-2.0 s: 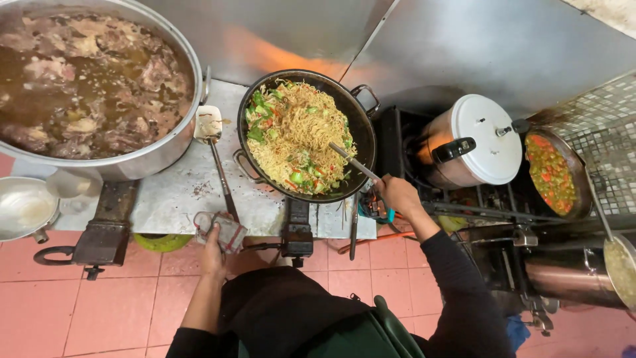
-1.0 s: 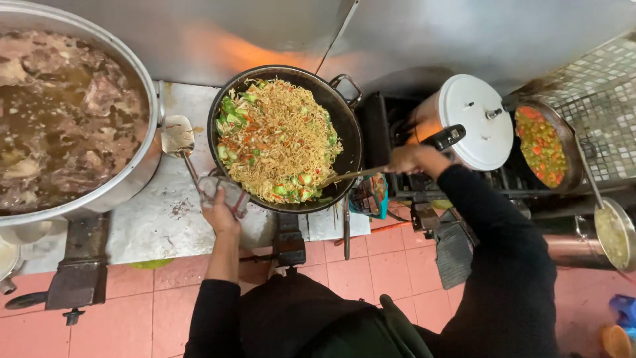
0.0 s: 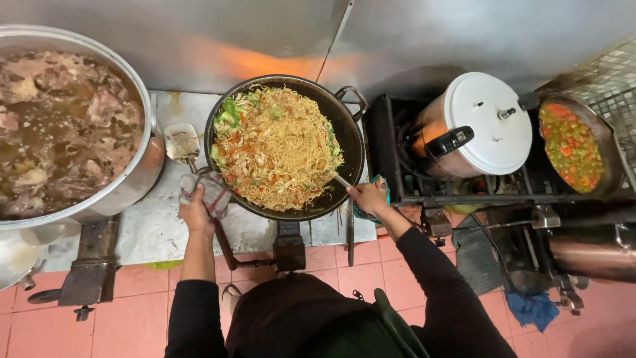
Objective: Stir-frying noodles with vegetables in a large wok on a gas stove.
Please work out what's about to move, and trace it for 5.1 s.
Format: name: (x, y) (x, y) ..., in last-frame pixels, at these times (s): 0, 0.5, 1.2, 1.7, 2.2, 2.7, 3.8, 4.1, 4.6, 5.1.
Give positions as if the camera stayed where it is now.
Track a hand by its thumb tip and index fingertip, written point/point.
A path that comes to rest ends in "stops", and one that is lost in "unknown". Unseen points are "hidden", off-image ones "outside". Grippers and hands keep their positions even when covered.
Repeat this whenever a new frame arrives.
long metal spatula with wooden handle: (348, 186) (369, 165) (357, 165) (390, 115) (316, 104) (406, 139) (346, 118) (357, 143) (383, 143) (372, 181)
grey and red checked cloth: (205, 193) (196, 244) (214, 256) (212, 207) (215, 212) (219, 197) (203, 216) (206, 205) (211, 198) (213, 217)
noodles with vegetables: (276, 147) (281, 146) (284, 145) (281, 155) (298, 172) (322, 164) (284, 171) (282, 160) (272, 153) (276, 162)
left hand: (200, 182)/(190, 184) (189, 233)/(178, 236) (206, 234)/(208, 245) (212, 198)/(194, 203) (211, 203)/(199, 205) (213, 190)/(202, 190) (195, 205)/(187, 207) (200, 193)/(191, 194) (205, 190)/(196, 190) (205, 207)/(200, 208)
right hand: (349, 189)/(355, 200) (385, 177)/(389, 168) (380, 182)/(383, 172) (405, 125)/(409, 117) (334, 103)/(341, 95) (426, 135)/(434, 128) (351, 122)/(363, 113) (376, 146)/(386, 141) (407, 148)/(408, 136) (381, 183)/(388, 187)

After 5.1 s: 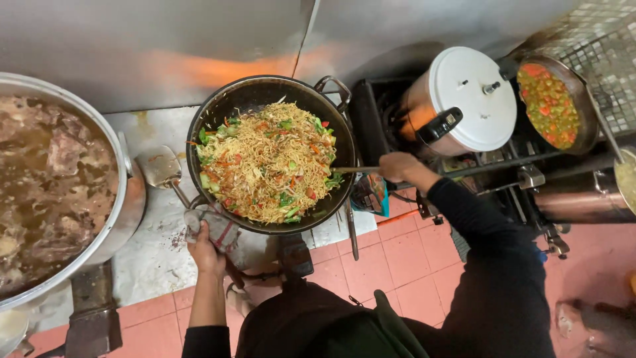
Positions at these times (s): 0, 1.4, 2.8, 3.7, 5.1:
long metal spatula with wooden handle: (370, 169) (356, 149) (319, 182) (361, 170) (334, 184)
grey and red checked cloth: (212, 227) (214, 249) (221, 225) (217, 257) (219, 212)
noodles with vegetables: (268, 162) (274, 158) (263, 143) (273, 151) (275, 145)
left hand: (202, 218)/(197, 218) (202, 246)/(197, 246) (212, 215)/(209, 216) (212, 242)/(208, 244) (212, 204)/(206, 206)
right hand: (378, 170)/(387, 173) (374, 157)/(384, 153) (316, 182)/(322, 191) (373, 185)/(383, 185) (338, 188)/(347, 196)

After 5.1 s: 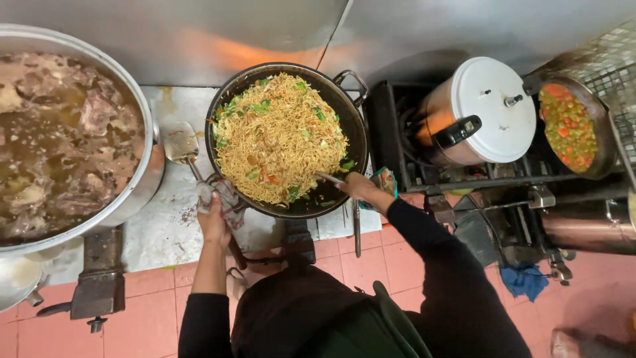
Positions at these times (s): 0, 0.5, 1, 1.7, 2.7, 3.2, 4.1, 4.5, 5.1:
long metal spatula with wooden handle: (336, 181) (321, 196) (356, 173) (370, 142) (335, 51) (365, 76) (312, 68) (395, 74) (404, 145)
grey and red checked cloth: (221, 200) (201, 211) (193, 228) (205, 233) (223, 176) (221, 179) (232, 177) (228, 172) (245, 189)
noodles with vegetables: (280, 138) (264, 148) (272, 143) (273, 138) (299, 127) (307, 128) (313, 131) (316, 113) (310, 130)
left hand: (214, 192)/(208, 193) (193, 202)/(187, 203) (185, 215)/(176, 216) (207, 229)/(196, 226) (222, 176)/(217, 172) (220, 178)/(212, 175) (232, 175)/(225, 172) (226, 172)/(221, 167) (241, 188)/(237, 181)
right hand: (339, 185)/(347, 193) (323, 197)/(326, 207) (365, 186)/(372, 187) (397, 154)/(397, 141) (350, 53)/(351, 45) (377, 71)/(385, 62) (321, 65)/(330, 53) (411, 67)/(416, 60) (410, 149)/(417, 152)

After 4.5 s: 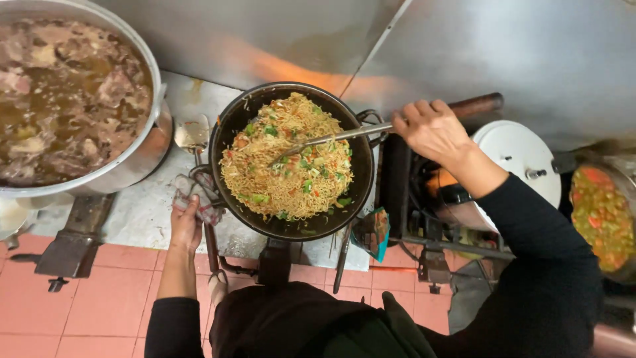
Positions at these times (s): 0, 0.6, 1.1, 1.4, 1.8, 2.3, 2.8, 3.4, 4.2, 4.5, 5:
long metal spatula with wooden handle: (376, 128) (389, 196) (347, 220) (360, 218) (364, 192) (359, 162) (327, 232) (330, 235) (361, 181) (361, 171) (359, 191)
grey and red checked cloth: (199, 199) (211, 220) (210, 227) (198, 247) (187, 273) (170, 248) (181, 246) (187, 259) (183, 268) (183, 257) (180, 250)
noodles with vegetables: (287, 157) (293, 166) (285, 172) (286, 172) (275, 170) (252, 168) (260, 185) (271, 181) (272, 170) (267, 171) (264, 188)
left hand: (196, 199)/(193, 192) (207, 219)/(205, 211) (205, 225)/(203, 218) (192, 245)/(189, 237) (180, 274)/(185, 265) (169, 246)/(163, 239) (175, 246)/(173, 239) (179, 257)/(176, 248) (177, 270)/(179, 263) (179, 250)/(174, 245) (178, 250)/(165, 245)
right hand: (393, 123)/(400, 117) (394, 201)/(403, 204) (347, 218)/(351, 230) (359, 222)/(366, 230) (375, 206)/(389, 205) (366, 162)/(374, 165) (324, 234)/(334, 242) (329, 239)/(334, 246) (368, 183)/(371, 171) (371, 171)/(375, 170) (362, 197)/(368, 200)

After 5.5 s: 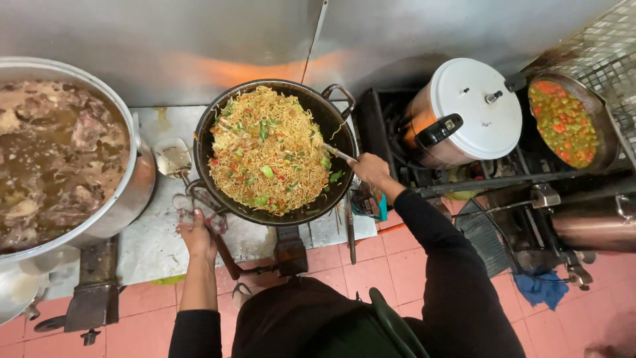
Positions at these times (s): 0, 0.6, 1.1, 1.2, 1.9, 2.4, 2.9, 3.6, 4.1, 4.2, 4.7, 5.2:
long metal spatula with wooden handle: (351, 160) (358, 137) (352, 116) (348, 113) (346, 161) (323, 196) (360, 193) (350, 149) (365, 135) (366, 130) (351, 156) (359, 169)
grey and red checked cloth: (200, 213) (195, 225) (195, 217) (196, 219) (180, 222) (193, 228) (208, 256) (204, 261) (200, 246) (199, 231) (208, 210) (208, 219)
noodles with vegetables: (269, 150) (276, 134) (262, 137) (258, 140) (243, 154) (259, 158) (280, 154) (283, 149) (266, 148) (263, 145) (277, 156) (276, 151)
left hand: (197, 210)/(192, 206) (189, 223)/(179, 220) (191, 217)/(181, 214) (193, 217)/(183, 213) (174, 223)/(164, 221) (186, 223)/(182, 218) (203, 252)/(199, 248) (198, 258)/(197, 255) (194, 243)/(186, 240) (195, 229)/(185, 226) (208, 207)/(194, 206) (204, 214)/(194, 212)
right hand: (350, 161)/(359, 167) (379, 150)/(381, 137) (362, 118)/(363, 109) (357, 113)/(360, 106) (354, 165)/(360, 166) (319, 194)/(323, 203) (360, 199)/(364, 201) (372, 160)/(372, 150) (377, 131)/(379, 132) (380, 132)/(382, 133) (352, 156)/(361, 159) (357, 167)/(365, 173)

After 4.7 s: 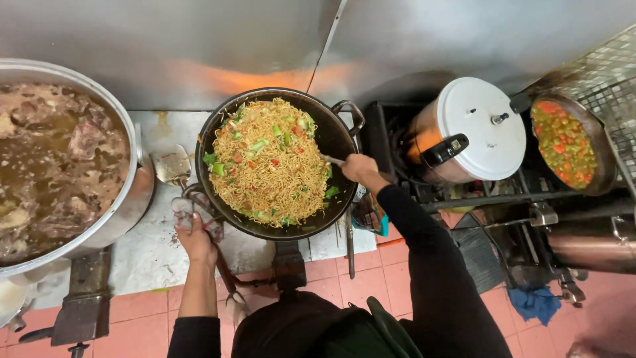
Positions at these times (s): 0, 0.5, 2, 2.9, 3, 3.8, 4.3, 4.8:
long metal spatula with wooden handle: (344, 164) (351, 178) (333, 194) (343, 201) (348, 200) (324, 157) (351, 190) (337, 187)
grey and red checked cloth: (197, 215) (196, 224) (197, 201) (196, 261) (197, 261) (194, 260) stops
noodles with vegetables: (269, 161) (268, 157) (266, 150) (273, 154) (273, 152) (280, 147) (281, 153) (278, 148)
left hand: (197, 212)/(182, 210) (192, 219)/(181, 216) (191, 196)/(184, 193) (185, 259)/(184, 255) (187, 260)/(189, 255) (179, 258)/(186, 256) (181, 254)/(186, 252) (182, 253)/(187, 252)
right hand: (345, 164)/(353, 167) (350, 175)/(356, 181) (329, 195)/(342, 198) (344, 202)/(347, 213) (351, 204)/(354, 213) (342, 169)/(345, 168) (377, 204)/(374, 190) (356, 206)/(355, 196)

